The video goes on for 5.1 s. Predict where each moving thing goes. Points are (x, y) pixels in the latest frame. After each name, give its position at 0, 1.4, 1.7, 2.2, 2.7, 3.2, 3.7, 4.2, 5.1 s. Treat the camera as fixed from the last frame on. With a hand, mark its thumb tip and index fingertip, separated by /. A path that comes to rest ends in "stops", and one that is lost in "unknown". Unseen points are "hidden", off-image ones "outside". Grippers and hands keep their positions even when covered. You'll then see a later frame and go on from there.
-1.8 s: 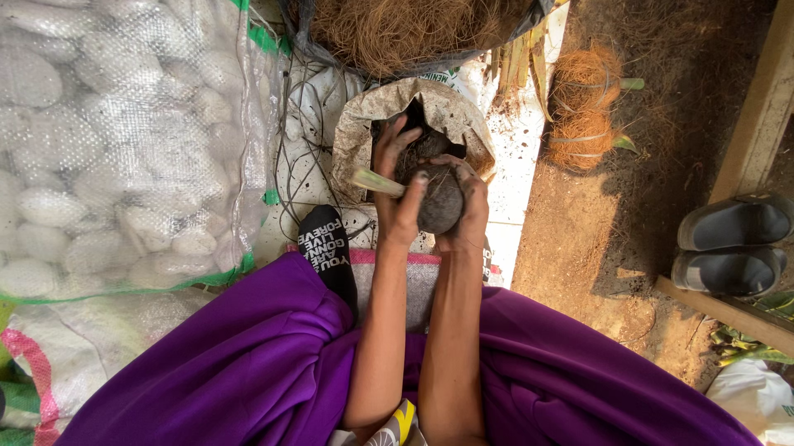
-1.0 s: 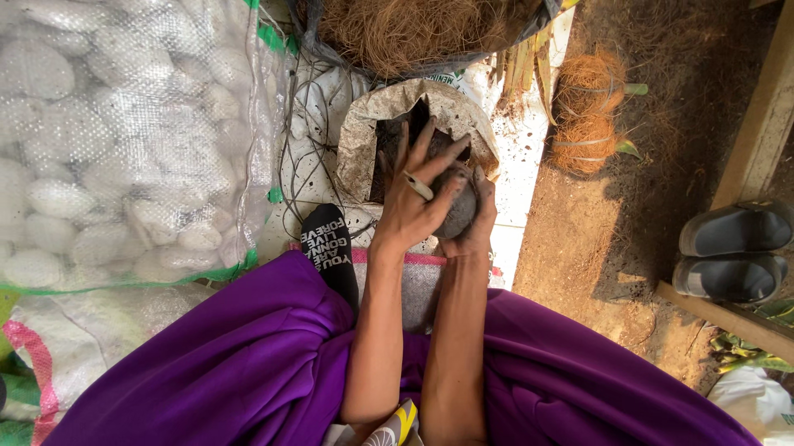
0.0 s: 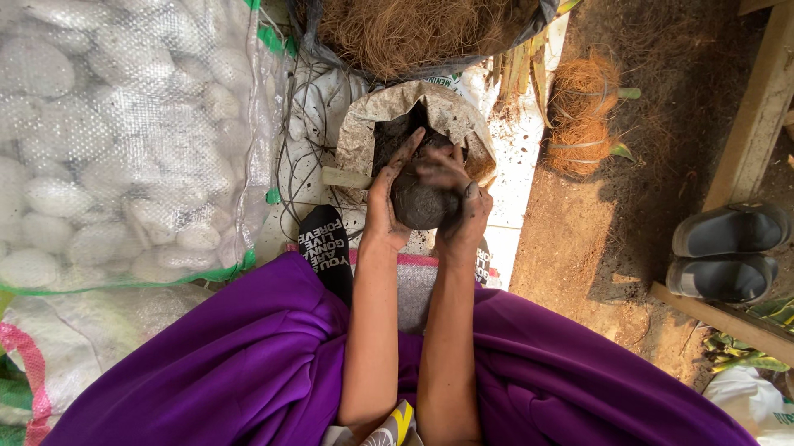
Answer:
soil ball with plant cutting: (421, 196) (443, 188) (437, 198) (430, 184) (438, 197) (420, 190) (438, 203) (416, 194) (428, 197)
left hand: (389, 153)/(423, 125) (454, 184)/(444, 159) (446, 186)/(447, 168) (403, 143)/(426, 130) (449, 173)/(452, 156) (393, 140)/(422, 133) (456, 163)/(451, 110) (423, 150)/(440, 147) (437, 162)/(448, 154)
right hand: (474, 185)/(424, 178) (512, 175)/(469, 144) (510, 170)/(450, 138) (471, 179)/(438, 179) (490, 174)/(446, 136) (442, 178)/(427, 181) (462, 174)/(439, 160) (445, 172)/(445, 130) (474, 164)/(454, 131)

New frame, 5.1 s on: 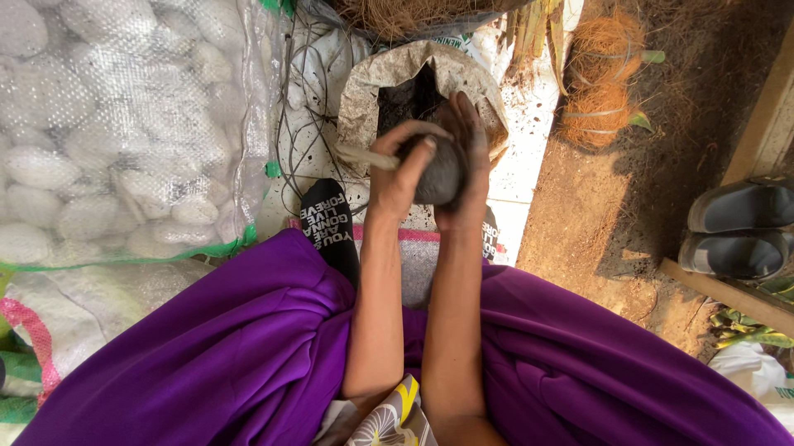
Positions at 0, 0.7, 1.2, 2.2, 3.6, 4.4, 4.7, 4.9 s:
soil ball with plant cutting: (434, 170) (425, 167) (434, 156) (429, 160) (427, 154) (443, 179) (434, 179) (439, 162)
left hand: (444, 132)/(456, 124) (442, 128)/(450, 116) (433, 106)/(430, 86) (426, 109)/(445, 108) (438, 142)/(433, 106) (456, 150)/(466, 139) (433, 136)/(428, 86) (431, 127)/(433, 121)
right hand: (483, 135)/(462, 100) (459, 138)/(459, 104) (456, 142)/(450, 128) (466, 132)/(461, 100) (445, 145)/(446, 118) (484, 142)/(457, 107) (454, 146)/(435, 143) (502, 157)/(458, 147)

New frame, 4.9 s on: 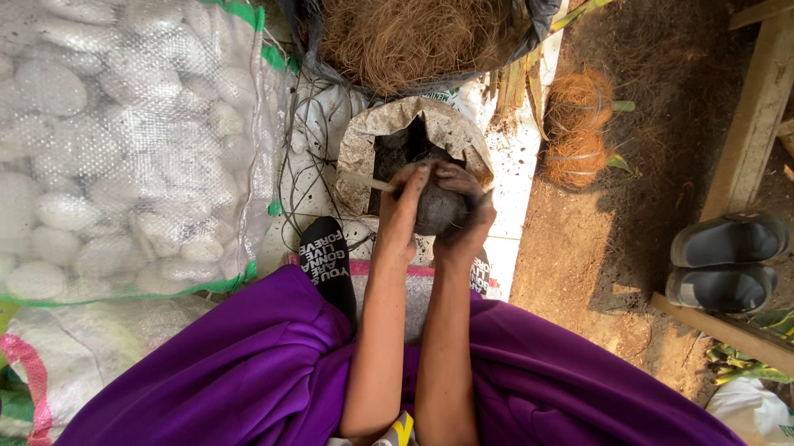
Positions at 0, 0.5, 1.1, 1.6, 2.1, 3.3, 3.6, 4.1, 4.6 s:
soil ball with plant cutting: (433, 199) (435, 213) (430, 207) (447, 215) (436, 209) (375, 192) (377, 191) (382, 190) (401, 206)
left hand: (426, 167)/(427, 162) (435, 190)/(447, 181) (408, 163)/(425, 153) (446, 176)/(434, 128) (429, 166)/(444, 159) (352, 164)/(341, 147) (360, 162)/(351, 145) (364, 155)/(357, 137) (411, 172)/(407, 158)
right hand: (492, 196)/(451, 185) (499, 183)/(448, 154) (477, 194)/(438, 186) (487, 194)/(449, 163) (471, 191)/(449, 173) (412, 188)/(438, 175) (416, 156)/(471, 162) (425, 168)/(449, 164) (425, 179)/(457, 168)

